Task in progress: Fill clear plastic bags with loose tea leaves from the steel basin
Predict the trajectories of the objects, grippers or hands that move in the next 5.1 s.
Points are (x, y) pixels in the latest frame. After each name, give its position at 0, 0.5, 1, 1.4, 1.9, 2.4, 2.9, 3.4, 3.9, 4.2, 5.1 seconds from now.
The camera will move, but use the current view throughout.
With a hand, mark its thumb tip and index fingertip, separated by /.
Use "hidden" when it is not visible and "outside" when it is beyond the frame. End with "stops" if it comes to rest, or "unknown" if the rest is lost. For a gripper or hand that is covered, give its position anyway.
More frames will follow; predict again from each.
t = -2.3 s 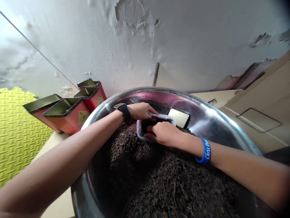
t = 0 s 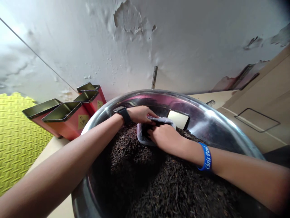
left hand: (154, 124)/(159, 119) (155, 125)/(159, 118) (155, 125)/(160, 119) (155, 124)/(159, 118) (154, 124)/(159, 118) (153, 123)/(159, 119) (155, 124)/(159, 118) (155, 126)/(160, 119) (154, 125)/(160, 119) (154, 126)/(160, 119) (154, 117)/(159, 116)
right hand: (151, 134)/(152, 135) (147, 187)/(146, 165) (147, 143)/(150, 141) (144, 149)/(145, 147) (149, 192)/(153, 174) (150, 137)/(151, 136) (144, 197)/(145, 171) (142, 157)/(148, 153) (148, 136)/(151, 136) (137, 158)/(140, 153) (147, 137)/(148, 134)

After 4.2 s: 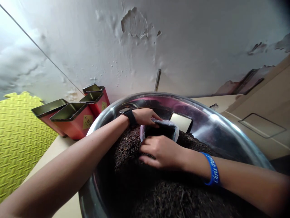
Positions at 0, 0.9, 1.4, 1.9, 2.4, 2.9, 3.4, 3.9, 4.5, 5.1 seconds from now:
left hand: (158, 128)/(163, 121) (158, 119)/(162, 118) (159, 120)/(162, 119) (157, 120)/(162, 119) (158, 120)/(162, 118) (158, 120)/(162, 119) stops
right hand: (142, 159)/(144, 155) (150, 138)/(152, 136) (151, 138)/(153, 136) (146, 145)/(152, 139) (145, 173)/(145, 162) (154, 187)/(159, 176) (153, 138)/(155, 138) (150, 181)/(144, 164) (155, 189)/(161, 178) (155, 135)/(156, 134)

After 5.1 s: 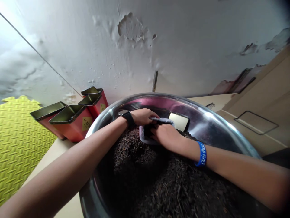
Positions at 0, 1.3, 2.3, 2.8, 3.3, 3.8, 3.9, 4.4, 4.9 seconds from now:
right hand: (153, 134)/(155, 134) (145, 146)/(150, 147) (146, 179)/(148, 167) (145, 154)/(152, 154) (151, 138)/(151, 138) (146, 142)/(152, 137) (147, 142)/(152, 135) (148, 146)/(152, 142) (151, 150)/(151, 141)

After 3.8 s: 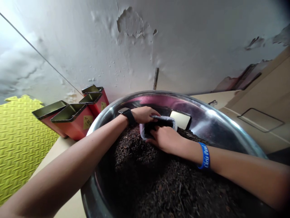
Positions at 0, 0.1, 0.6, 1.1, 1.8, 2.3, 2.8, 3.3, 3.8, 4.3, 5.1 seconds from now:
right hand: (147, 140)/(153, 136) (147, 140)/(152, 133) (148, 145)/(153, 140) (151, 148)/(152, 140) (153, 149)/(152, 140) (153, 149)/(153, 140) (154, 150)/(153, 140) (154, 150)/(153, 141) (146, 146)/(148, 144) (147, 183)/(140, 165) (147, 152)/(153, 147)

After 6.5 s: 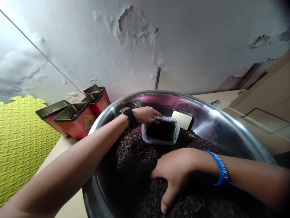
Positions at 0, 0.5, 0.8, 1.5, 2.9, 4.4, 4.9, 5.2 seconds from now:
tin lined with a clear plastic bag: (160, 131) (160, 130) (160, 130) (160, 130) (161, 131) (160, 129) (159, 121) (159, 121)
left hand: (159, 123)/(163, 118) (159, 123)/(165, 120) (159, 122)/(165, 119) (159, 124)/(164, 119) (159, 124)/(163, 118) (158, 123)/(164, 119) (155, 110)/(157, 109) (153, 109)/(153, 108)
right hand: outside/(159, 188) (155, 150)/(155, 142) (160, 130)/(158, 129) (152, 143)/(154, 138) outside/(145, 213) (152, 141)/(153, 137) (141, 167)/(140, 155) (153, 215)/(138, 176)

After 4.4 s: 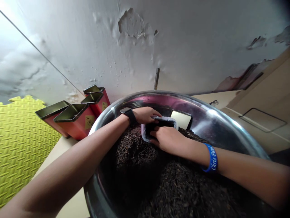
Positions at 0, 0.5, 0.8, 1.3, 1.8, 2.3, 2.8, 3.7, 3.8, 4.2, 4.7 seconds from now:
tin lined with a clear plastic bag: (159, 129) (158, 121) (159, 121) (159, 121) (158, 121) (159, 122) (159, 122) (159, 122) (159, 122) (159, 122) (157, 122)
left hand: (158, 122)/(163, 119) (155, 110)/(156, 109) (152, 109)/(153, 108) (153, 110)/(153, 110) (154, 110)/(155, 111) stops
right hand: (152, 141)/(153, 137) (141, 166)/(140, 154) (153, 211)/(138, 175) (153, 206)/(154, 186) (151, 126)/(153, 120) (139, 190)/(128, 155) (146, 217)/(128, 199) outside/(146, 217) outside outside (149, 133)/(149, 128)

